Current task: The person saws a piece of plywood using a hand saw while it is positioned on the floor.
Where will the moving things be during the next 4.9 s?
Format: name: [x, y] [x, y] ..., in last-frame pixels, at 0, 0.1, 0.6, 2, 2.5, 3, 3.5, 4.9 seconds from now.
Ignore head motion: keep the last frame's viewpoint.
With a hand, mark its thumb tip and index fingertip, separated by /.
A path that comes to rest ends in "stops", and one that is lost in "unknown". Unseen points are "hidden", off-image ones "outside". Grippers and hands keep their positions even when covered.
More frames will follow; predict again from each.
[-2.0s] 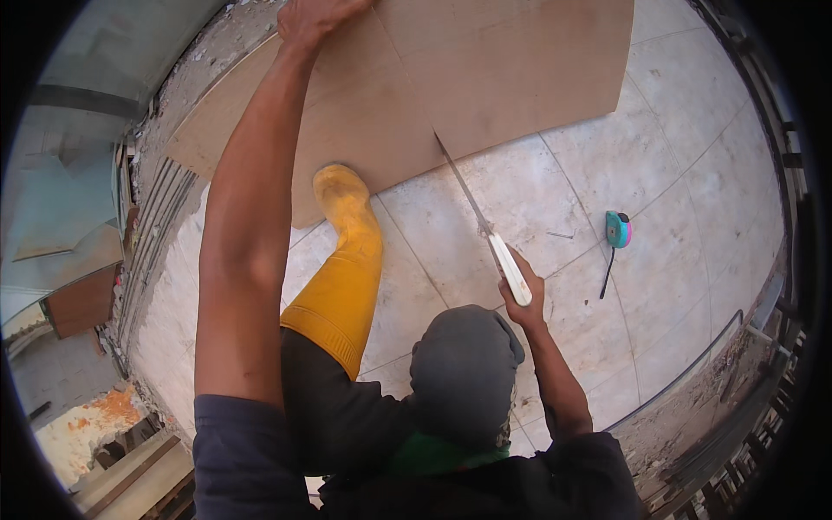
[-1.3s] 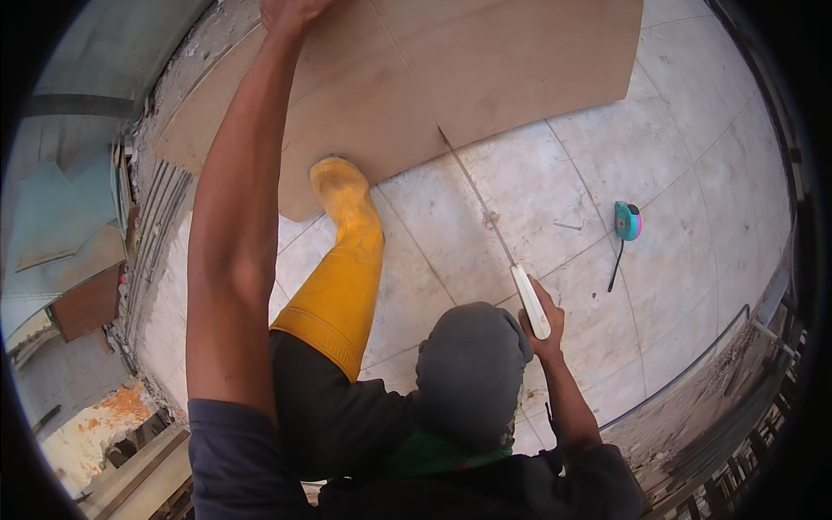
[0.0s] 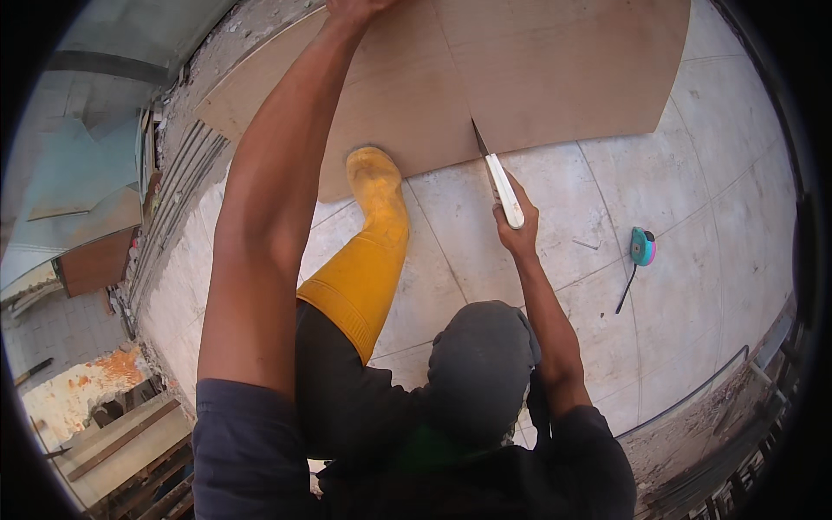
hand saw with white handle: [494, 164] [498, 218] [481, 158] [503, 223] [501, 228] [506, 240] [483, 175] [490, 204]
plywood panel with timber frame: [455, 71] [438, 78] [448, 73] [452, 91] [439, 90] [447, 93] [458, 85] [436, 87]
right hand: [500, 217]/[506, 181] [513, 273]/[520, 240] [490, 197]/[495, 158] [517, 275]/[525, 240] [517, 278]/[523, 243] [516, 293]/[523, 258] [493, 219]/[497, 180] [506, 259]/[512, 222]

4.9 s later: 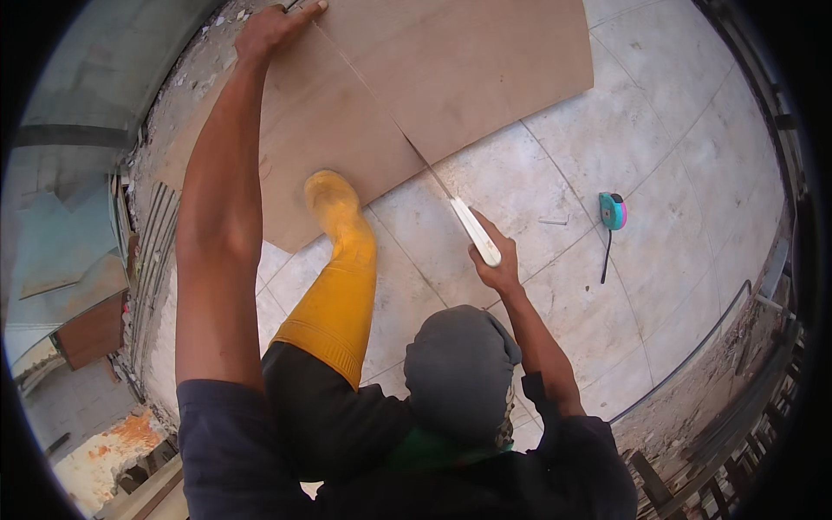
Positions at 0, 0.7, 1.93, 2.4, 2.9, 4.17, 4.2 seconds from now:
hand saw with white handle: [455, 203] [495, 275] [451, 187] [453, 191] [457, 209] [476, 236] [484, 258]
plywood panel with timber frame: [383, 97] [374, 91] [391, 89] [389, 85] [421, 74] [382, 83] [373, 86]
left hand: [320, 7]/[278, 12] [310, 13]/[271, 19] [337, 1]/[292, 6] [333, 5]/[289, 8] [322, 6]/[280, 9] stops
right hand: [480, 255]/[480, 217] [510, 316]/[512, 282] [475, 236]/[474, 197] [476, 247]/[477, 208] [477, 264]/[481, 221] [494, 283]/[495, 249] [503, 303]/[506, 270]

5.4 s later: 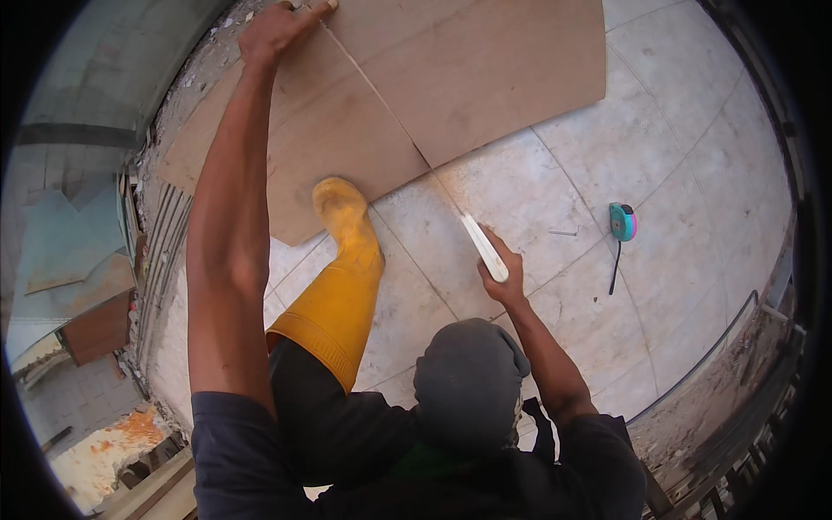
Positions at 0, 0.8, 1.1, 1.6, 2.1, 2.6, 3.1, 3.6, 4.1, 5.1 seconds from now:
hand saw with white handle: [464, 217] [483, 258] [458, 190] [452, 187] [450, 190] [456, 215] [435, 183] [430, 179] [514, 224] [528, 283]
plywood panel with timber frame: [387, 94] [384, 94] [400, 88] [396, 90] [396, 92] [408, 104] [380, 99] [362, 100] [368, 96] [382, 78]
left hand: [342, 9]/[293, 8] [325, 9]/[286, 19] [344, 4]/[299, 4] [343, 7]/[297, 7] [335, 1]/outside [367, 9]/[320, 5] [304, 32]/[259, 42] [299, 33]/[256, 36] [297, 26]/[253, 24] [305, 33]/[266, 38]
right hand: [486, 262]/[487, 225] [503, 305]/[505, 272] [478, 247]/[479, 211] [475, 247]/[477, 211] [472, 247]/[475, 210] [472, 256]/[471, 219] [461, 224]/[451, 185] [455, 220]/[446, 181] [548, 308]/[551, 275] [553, 343]/[558, 307]

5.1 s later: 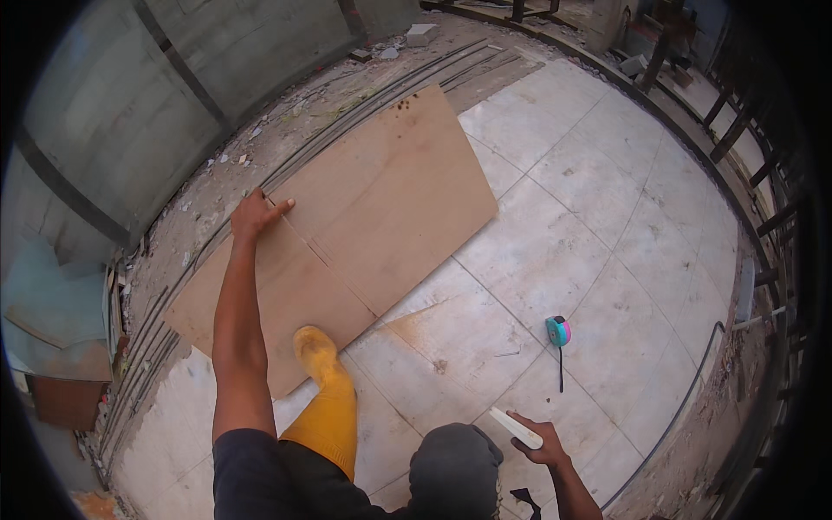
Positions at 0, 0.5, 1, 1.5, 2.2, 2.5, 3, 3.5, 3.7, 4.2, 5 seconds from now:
hand saw with white handle: [478, 400] [466, 411] [452, 400] [450, 398] [426, 387] [366, 315] [372, 327] [314, 280] [300, 266] [317, 304] [306, 303]
plywood panel with timber frame: [348, 247] [344, 257] [347, 257] [347, 258] [335, 261] [333, 261] [336, 262] [323, 275] [317, 280] [353, 272] [355, 268]
left hand: [291, 205]/[260, 201] [302, 212]/[266, 206] [307, 218]/[273, 204] [299, 203]/[267, 184] [290, 196]/[262, 182] [299, 200]/[268, 189] [307, 203]/[274, 196] [267, 201]/[252, 195] [270, 209]/[251, 206] [306, 243]/[277, 237] [236, 236]/[242, 229]
right hand: [511, 443]/[509, 413] [503, 448]/[503, 424] [503, 448]/[504, 423] [499, 448]/[500, 426] [460, 424]/[461, 400] [396, 344]/[395, 319] [422, 364]/[422, 335] [367, 314]/[366, 286] [341, 298]/[342, 271] [336, 336]/[346, 297] [335, 348]/[343, 305]

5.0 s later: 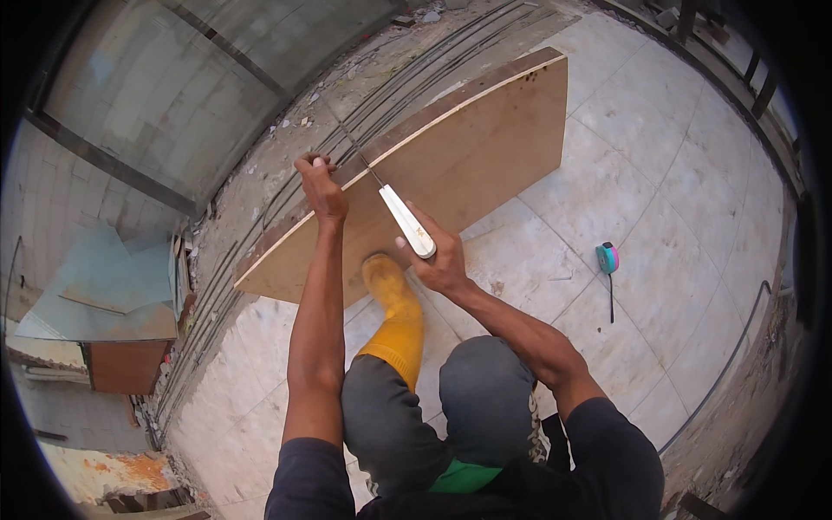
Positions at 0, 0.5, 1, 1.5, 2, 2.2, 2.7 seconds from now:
hand saw with white handle: [378, 181] [525, 70] [668, 292] [657, 317] [655, 321] [652, 311] [647, 298]
plywood panel with timber frame: [419, 182] [411, 201] [434, 236] [436, 255] [417, 203] [400, 193] [384, 190]
left hand: [315, 158]/[319, 155] [388, 175]/[359, 151] [433, 267]/[412, 221] [449, 297]/[437, 246] [406, 218]/[373, 187] [387, 189]/[352, 167] [383, 170]/[352, 149]
right hand: [401, 241]/[409, 202] [518, 145]/[564, 93] [648, 343]/[666, 324] [621, 377]/[644, 349] [620, 380]/[640, 356] [621, 356]/[640, 334] [568, 276]/[572, 253]

